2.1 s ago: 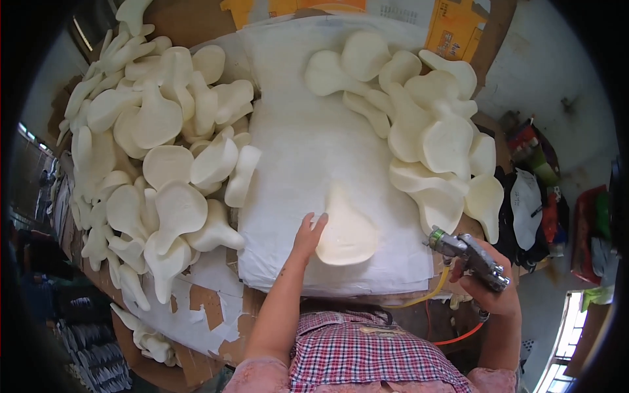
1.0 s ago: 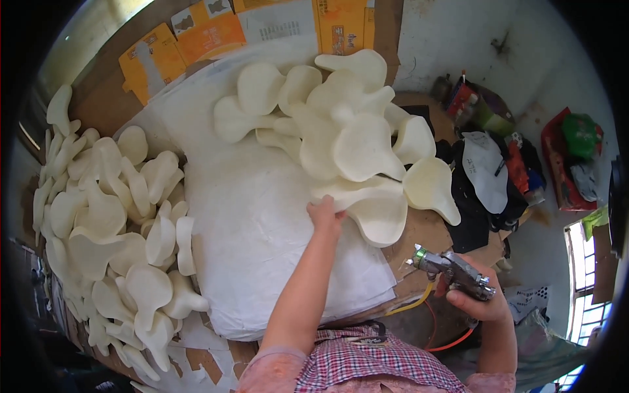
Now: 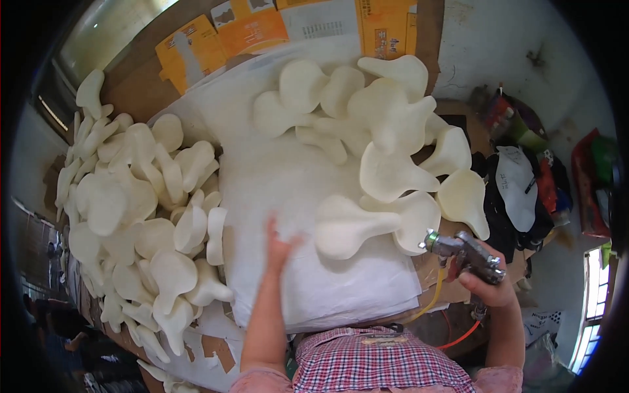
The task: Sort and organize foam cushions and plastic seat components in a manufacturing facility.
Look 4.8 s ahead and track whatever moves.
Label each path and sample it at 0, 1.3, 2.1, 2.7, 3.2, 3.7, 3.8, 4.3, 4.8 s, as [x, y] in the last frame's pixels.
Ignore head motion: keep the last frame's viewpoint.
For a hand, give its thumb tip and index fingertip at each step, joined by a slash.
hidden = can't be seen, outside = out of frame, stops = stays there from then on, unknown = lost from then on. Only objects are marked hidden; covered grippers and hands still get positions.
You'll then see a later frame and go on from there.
metal spray gun: [468, 254] [407, 181] [401, 194] [405, 174] [394, 176] [409, 223] [422, 219] [441, 215] [402, 203]
foam saddle cushion: [302, 84] [302, 84] [267, 182] [107, 150] hidden hidden hidden hidden hidden
foam saddle cushion: [275, 113] [275, 113] [275, 113] [275, 113] [275, 131] [323, 208] [320, 211] [289, 195] [205, 149]
left hand: [290, 242]/[275, 217] [257, 103]/[246, 99] [258, 211]/[245, 207] [183, 148]/[184, 143] [272, 155]/[262, 147] [292, 210]/[288, 208] [294, 206]/[295, 209] [253, 204]/[253, 202] [290, 136]/[284, 141]
right hand: [465, 280]/[461, 244] [403, 198]/[399, 179] [394, 217]/[389, 186] [404, 189]/[400, 171] [389, 190]/[387, 173] [402, 244]/[401, 214] [412, 243]/[413, 212] [432, 240]/[427, 209] [398, 215]/[396, 196]

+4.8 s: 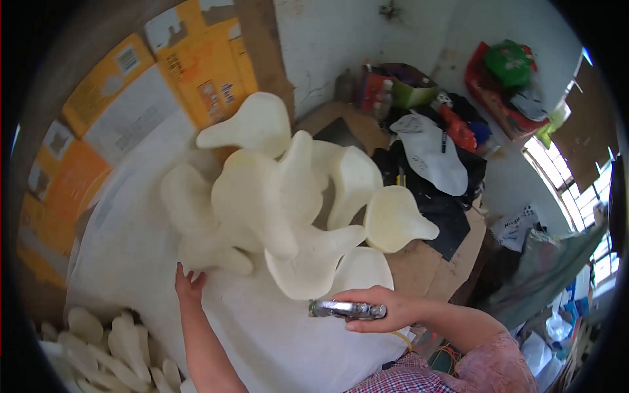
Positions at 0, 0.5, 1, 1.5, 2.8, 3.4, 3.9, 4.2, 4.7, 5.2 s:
metal spray gun: [348, 310] [351, 327] [342, 300] [367, 336] [382, 379] [392, 330] [406, 294] [398, 300] [339, 285] [355, 321]
foam saddle cushion: [125, 343] [57, 330] stops
foam saddle cushion: [212, 254] [212, 254] [200, 257] [190, 328] outside hidden hidden hidden hidden hidden
foam saddle cushion: [251, 196] [251, 196] [251, 196] [251, 196] [251, 196] [251, 196] [216, 260] [161, 281] hidden hidden
foam saddle cushion: [188, 197] [188, 197] [188, 197] [188, 197] [188, 197] [188, 197] [188, 197] [188, 197] [188, 246] [181, 288]
left hand: [182, 265]/[181, 268] [185, 267]/[183, 270] [185, 248]/[175, 248] [182, 333]/[165, 331] outside [146, 300]/[140, 293] [203, 253]/[189, 247] [154, 292]/[150, 287] [162, 238]/[150, 229] [176, 302]/[167, 304]
right hand: [353, 328]/[335, 304] [361, 345]/[336, 320] [351, 318]/[334, 295] [377, 363]/[347, 334] outside/[365, 374] [402, 350]/[380, 328] [412, 323]/[392, 288] [402, 331]/[379, 301] [347, 308]/[331, 284] [369, 340]/[345, 313]

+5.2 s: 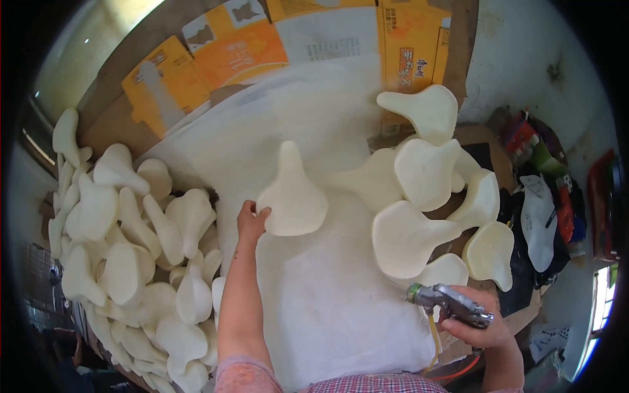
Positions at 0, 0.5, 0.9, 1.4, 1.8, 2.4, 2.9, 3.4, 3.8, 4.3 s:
metal spray gun: [450, 304] [487, 325] [508, 343] outside [520, 386] [560, 335] [485, 361] [449, 379] [478, 364] [575, 339]
foam saddle cushion: [406, 238] [406, 238] [383, 261] [253, 291] hidden hidden hidden hidden hidden hidden
foam saddle cushion: [442, 272] [442, 272] [442, 272] [442, 272] [442, 272] [427, 300] outside outside [232, 391] outside
left hand: [271, 210]/[260, 207] [302, 198]/[294, 181] [346, 258]/[332, 235] [234, 299]/[218, 289] [385, 300]/[376, 291] [403, 321]/[387, 304] outside outside outside [457, 266]/[449, 262]
right hand: [450, 325]/[445, 293] [481, 348]/[481, 316] [498, 365]/[503, 331] outside/[479, 392] outside/[519, 375] [552, 354]/[556, 329] [484, 377]/[478, 355] outside/[443, 372] [470, 382]/[470, 358] [566, 356]/[571, 329]

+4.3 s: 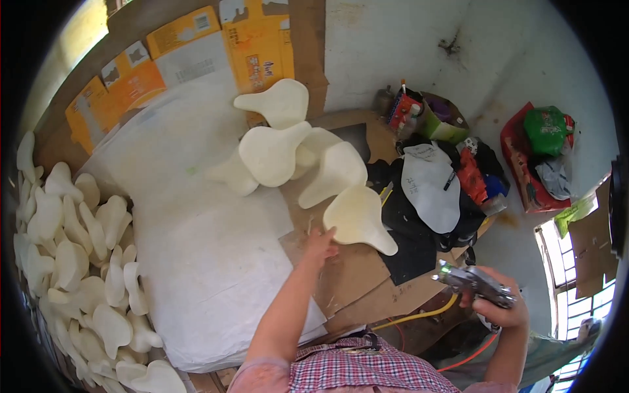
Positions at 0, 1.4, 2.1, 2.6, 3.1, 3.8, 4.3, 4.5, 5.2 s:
metal spray gun: [477, 283] [300, 286] [428, 223] [402, 209] [331, 223] [362, 189] [359, 228] [385, 224] [400, 224]
foam saddle cushion: [358, 217] [97, 370] hidden hidden hidden hidden hidden hidden hidden
foam saddle cushion: [270, 153] [270, 153] [274, 152] [244, 174] [89, 331] hidden hidden hidden hidden
foam saddle cushion: [234, 174] [234, 174] [234, 174] [234, 174] [234, 174] [227, 165] [290, 215] [277, 220] [108, 268]
left hand: [326, 233]/[321, 232] [119, 362]/[126, 357] [251, 147]/[237, 131] [223, 189]/[214, 177] [121, 351]/[112, 356] [219, 176]/[210, 187] [252, 234]/[245, 238] [248, 218]/[243, 217] [125, 303]/[129, 296]
right hand: [470, 307]/[464, 272] [303, 309]/[290, 280] [427, 244]/[420, 216] [408, 229]/[397, 201] [336, 245]/[325, 223] [362, 208]/[356, 183] [358, 249]/[350, 221] [379, 251]/[371, 219] [401, 245]/[392, 220]

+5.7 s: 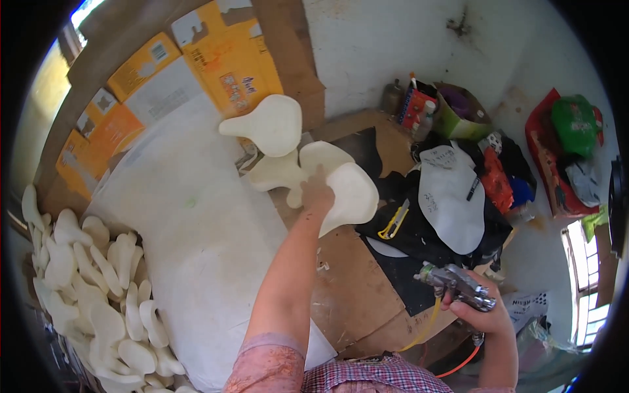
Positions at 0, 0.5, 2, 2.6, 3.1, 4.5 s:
metal spray gun: [458, 285] [439, 318] [382, 284] [376, 240] [380, 261] [347, 289]
foam saddle cushion: [350, 196] [271, 210] hidden hidden hidden hidden
foam saddle cushion: [270, 125] [270, 125] [175, 250] hidden hidden hidden
foam saddle cushion: [276, 173] [276, 173] [276, 173] [242, 186] [207, 230] hidden
left hand: [333, 190]/[320, 170] [250, 225]/[240, 209] [180, 267]/[164, 263] [245, 211]/[234, 208] [210, 257]/[196, 250] [231, 279]/[222, 277]
right hand: [452, 311]/[450, 275] [438, 342]/[431, 310] [387, 314]/[370, 283] [376, 267]/[368, 230] [379, 290]/[368, 254] [352, 319]/[330, 279]

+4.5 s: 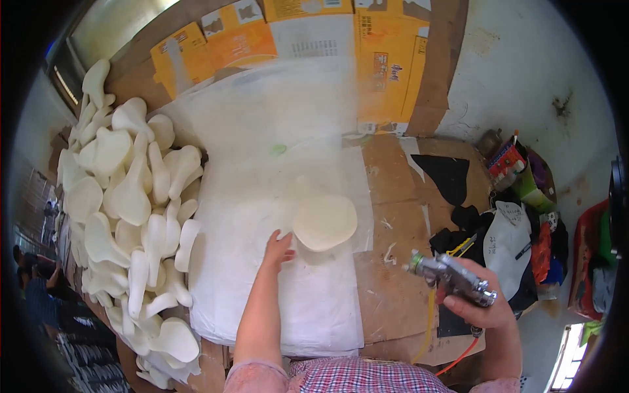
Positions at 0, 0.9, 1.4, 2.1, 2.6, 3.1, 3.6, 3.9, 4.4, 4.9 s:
metal spray gun: [453, 277] [417, 288] [421, 289] hidden hidden hidden hidden hidden hidden hidden
foam saddle cushion: [322, 218] [155, 250] hidden hidden hidden hidden hidden hidden hidden hidden
foam saddle cushion: [187, 245] [186, 245] [185, 245] [194, 263] [225, 267] [188, 260] [133, 264] [131, 280] hidden hidden
left hand: [290, 236]/[278, 231] [137, 273]/[140, 265] [195, 257]/[172, 250] [248, 364]/[242, 361] [256, 384]/[258, 382] outside outside outside [207, 366]/[213, 365] [188, 348]/[201, 343]
right hand: [446, 304]/[442, 264] [412, 302]/[411, 282] [421, 300]/[427, 277] [317, 272]/[313, 254] [245, 296]/[248, 273] [199, 273]/[207, 265] [136, 279]/[142, 273] [138, 308]/[137, 297] [218, 274]/[226, 270] [174, 314]/[181, 305]

